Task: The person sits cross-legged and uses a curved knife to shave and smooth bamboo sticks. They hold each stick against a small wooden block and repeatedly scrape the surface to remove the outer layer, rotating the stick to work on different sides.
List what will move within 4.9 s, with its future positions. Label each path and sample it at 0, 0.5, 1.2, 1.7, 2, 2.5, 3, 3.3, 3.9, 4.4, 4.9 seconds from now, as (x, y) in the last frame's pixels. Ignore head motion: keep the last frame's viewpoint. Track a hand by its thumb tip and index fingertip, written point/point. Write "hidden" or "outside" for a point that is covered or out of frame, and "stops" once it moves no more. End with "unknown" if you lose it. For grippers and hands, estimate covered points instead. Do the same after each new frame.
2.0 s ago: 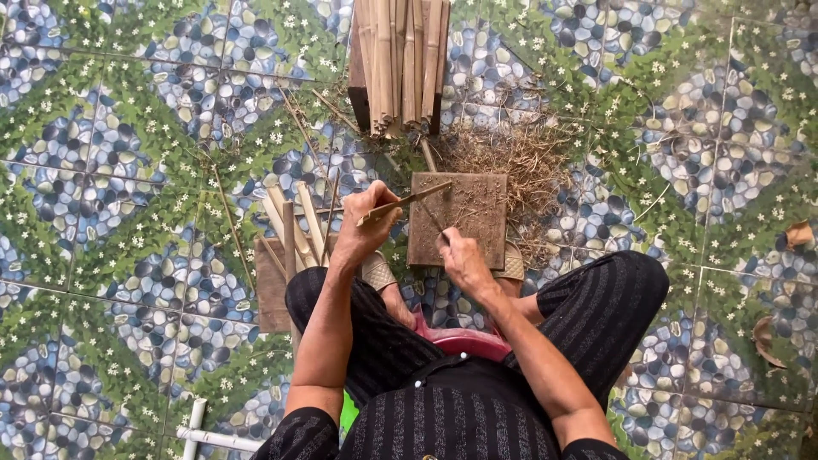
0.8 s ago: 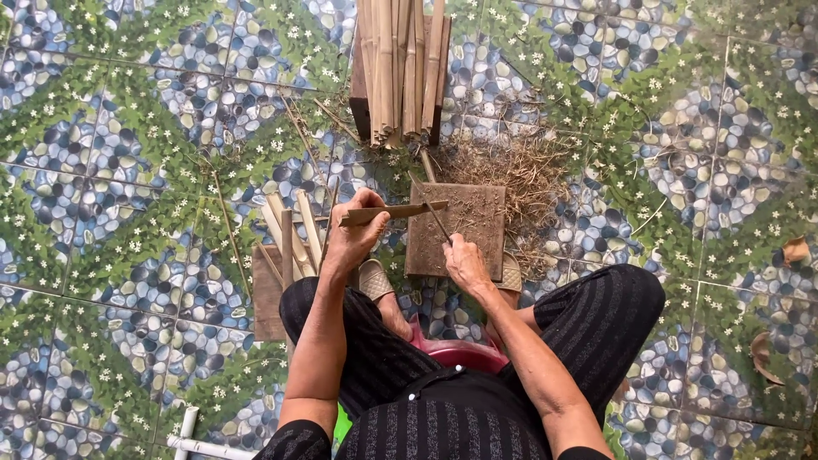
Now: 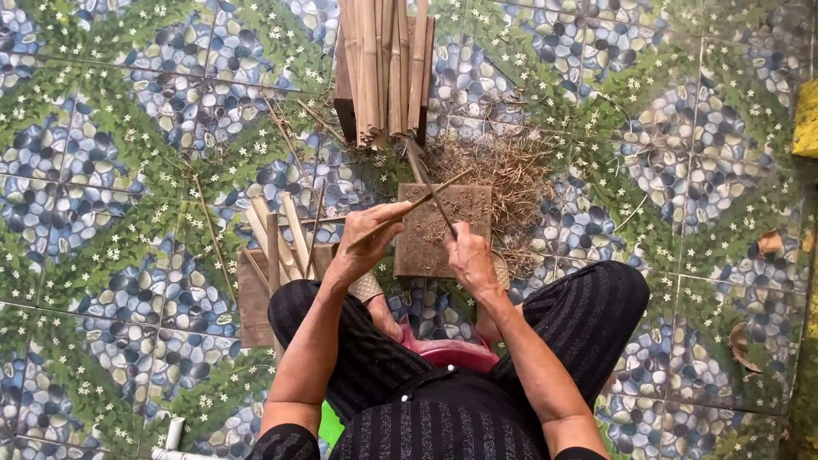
split bamboo stick: (412, 207) (417, 211) (392, 207) (388, 204) (395, 201) (384, 204) (386, 200) (385, 198) (410, 211) (425, 250) (440, 251)
curved knife: (442, 212) (447, 211) (485, 202) (477, 203) (489, 196) (491, 198) (467, 198) (455, 203) (524, 193) (463, 237) (458, 234)
left hand: (405, 223)/(412, 207) (415, 230)/(424, 212) (379, 210)/(384, 196) (366, 200)/(374, 196) (380, 198)/(388, 195) (359, 200)/(365, 199) (354, 198)/(355, 198) (358, 197)/(362, 195) (366, 202)/(374, 202) (379, 194)/(389, 201) (386, 231)/(388, 218)
right hand: (452, 234)/(450, 237) (450, 230)/(454, 232) (480, 219)/(485, 221) (474, 222)/(476, 226) (487, 215)/(488, 218) (492, 215)/(491, 220) (473, 227)/(472, 228) (465, 236)/(462, 233) (522, 221)/(514, 218) (458, 282)/(447, 268) (441, 277)/(451, 258)

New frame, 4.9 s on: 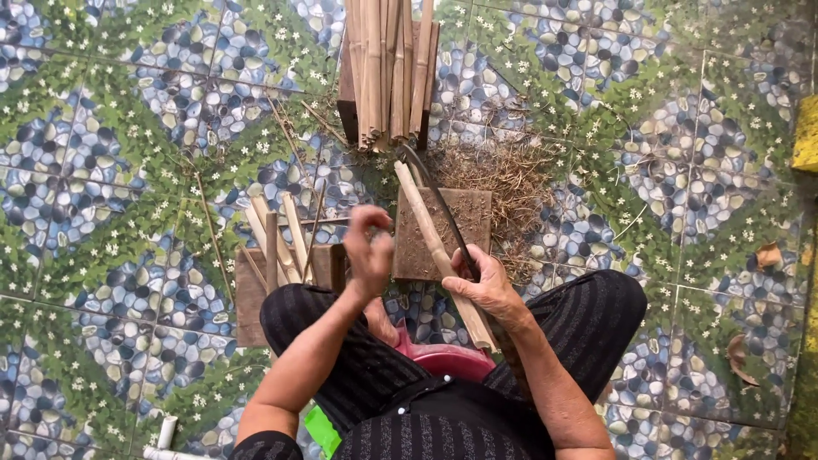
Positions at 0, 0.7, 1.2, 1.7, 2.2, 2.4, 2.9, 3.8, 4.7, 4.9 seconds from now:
split bamboo stick: (441, 256) (432, 234) (378, 225) (386, 215) (393, 210) (392, 213) (400, 218) (408, 222) (416, 221) (419, 220)
curved knife: (459, 239) (456, 225) (442, 230) (425, 238) (427, 239) (426, 239) (427, 230) (429, 225) (436, 225) (435, 227)
left hand: (387, 235)/(389, 222) (438, 285)/(456, 283) (340, 233)/(342, 240) (365, 216)/(359, 214) (369, 208)/(362, 200) (372, 213)/(369, 205) (379, 220)/(377, 215) (397, 226)/(399, 221) (403, 226)/(410, 219) (403, 227)/(408, 218)
right hand: (441, 282)/(452, 264) (453, 241)/(450, 253) (454, 251)/(444, 262) (437, 258)/(431, 264) (439, 258)/(430, 266) (435, 257)/(429, 267) (434, 247)/(430, 260) (438, 250)/(433, 262) (444, 243)/(437, 261) (445, 246)/(437, 263)

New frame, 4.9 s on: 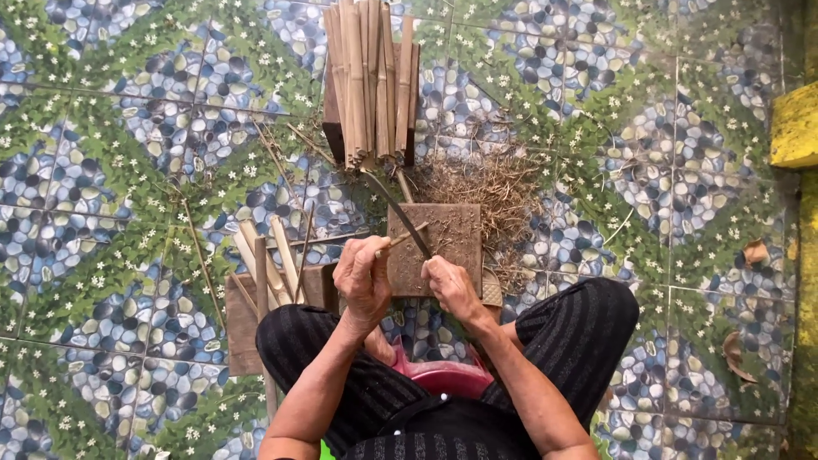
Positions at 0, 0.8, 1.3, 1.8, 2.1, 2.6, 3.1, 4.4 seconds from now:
split bamboo stick: (400, 239) (398, 240) (399, 242) (401, 239) (398, 238) (394, 234) (386, 236) (371, 243)
curved knife: (421, 243) (416, 243) (421, 239) (416, 241) (415, 247) (425, 241) (427, 239) (461, 227)
left hand: (384, 247)/(390, 238) (386, 247)/(388, 239) (389, 250)/(393, 241) (389, 246)/(392, 239) (385, 245)/(387, 237) (377, 239)/(375, 231) (376, 237)/(378, 233) (302, 240)/(318, 260)
right hand: (430, 261)/(424, 280) (425, 261)/(423, 275) (433, 257)/(427, 274) (426, 263)/(426, 275) (426, 266)/(423, 278) (434, 263)/(434, 276) (431, 253)/(436, 269) (462, 238)/(461, 252)

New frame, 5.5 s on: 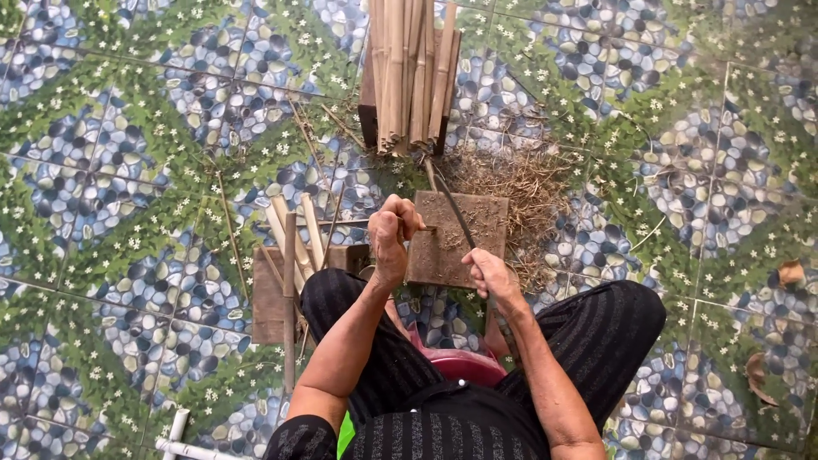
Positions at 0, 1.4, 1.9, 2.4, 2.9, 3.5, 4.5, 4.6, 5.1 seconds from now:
split bamboo stick: (409, 229) (387, 226) (386, 227) (387, 227) (389, 225) (392, 227) (403, 224) stops
curved knife: (467, 234) (422, 247) (415, 248) (426, 241) (421, 244) (424, 246) (435, 235) stops
left hand: (386, 213)/(411, 233) (336, 215)/(367, 225) (329, 225)/(363, 226) (331, 223)/(365, 224) (327, 222)/(361, 222) (336, 224)/(370, 228) (350, 217)/(382, 225) (350, 219)/(383, 225) (347, 217)/(379, 219)
right hand: (476, 250)/(464, 261) (433, 266)/(427, 264) (429, 271)/(422, 269) (437, 261)/(428, 264) (430, 261)/(424, 264) (430, 264)/(424, 273) (448, 255)/(435, 264) stops

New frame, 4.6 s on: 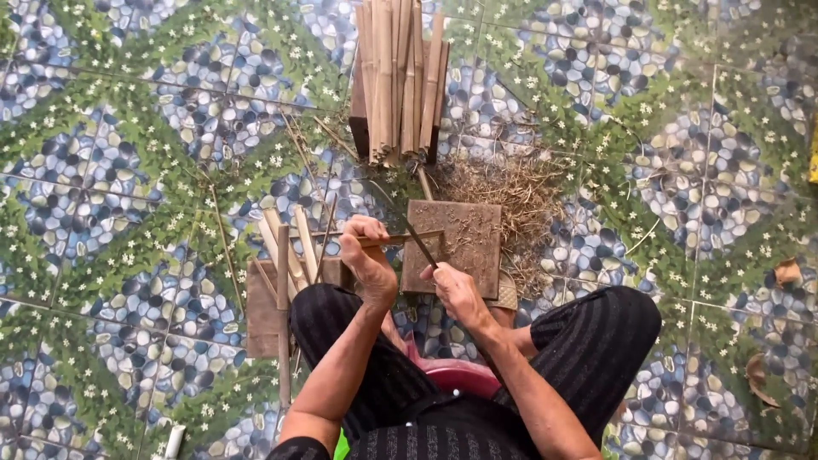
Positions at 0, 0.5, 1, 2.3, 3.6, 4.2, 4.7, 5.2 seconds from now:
split bamboo stick: (391, 239) (388, 237) (387, 235) (385, 236) (392, 238) (399, 237) (397, 237) (410, 241)
left hand: (338, 237)/(372, 241) (335, 235)/(368, 235) (331, 234)/(364, 234) (321, 237)/(356, 236) (334, 233)/(363, 245) (353, 241)/(382, 240) (360, 219)/(376, 240) (397, 224)/(404, 252)
right hand: (437, 271)/(424, 278) (438, 267)/(426, 274) (436, 265)/(431, 270) (429, 275)/(420, 279) (428, 266)/(422, 270) (443, 256)/(439, 260) (437, 255)/(430, 263) (440, 265)/(430, 273)

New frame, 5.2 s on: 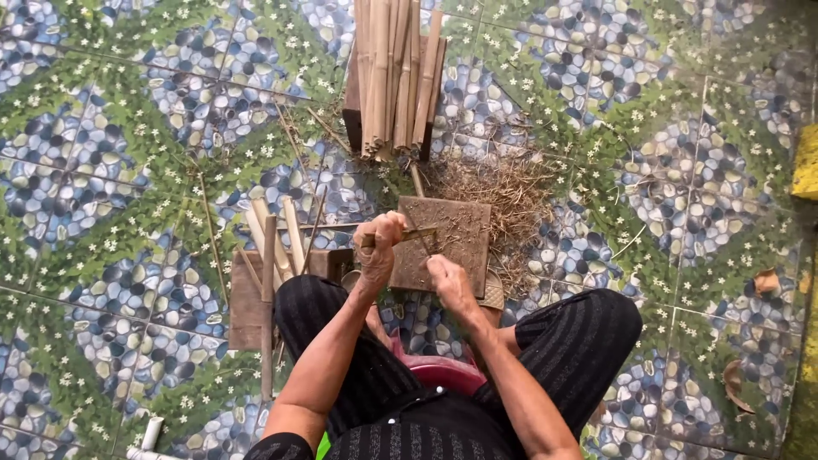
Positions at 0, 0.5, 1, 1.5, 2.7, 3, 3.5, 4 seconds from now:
split bamboo stick: (400, 235) (402, 235) (391, 214) (383, 219) (335, 234) (360, 231) (331, 255) (360, 246)
curved knife: (424, 244) (430, 239) (441, 226) (472, 207) (467, 217) (476, 220) (427, 231) (390, 256)
left hand: (388, 218)/(394, 246) (391, 215)/(397, 247) (360, 194)/(371, 224) (352, 220)/(355, 253) (237, 224)/(273, 252) (295, 217)/(309, 242) (250, 262)/(274, 288) (288, 241)/(305, 271)
right hand: (430, 261)/(419, 269) (437, 257)/(428, 264) (448, 246)/(438, 248) (477, 228)/(467, 229) (467, 234)/(467, 233) (477, 243)/(470, 240) (438, 258)/(431, 253) (408, 287)/(397, 277)

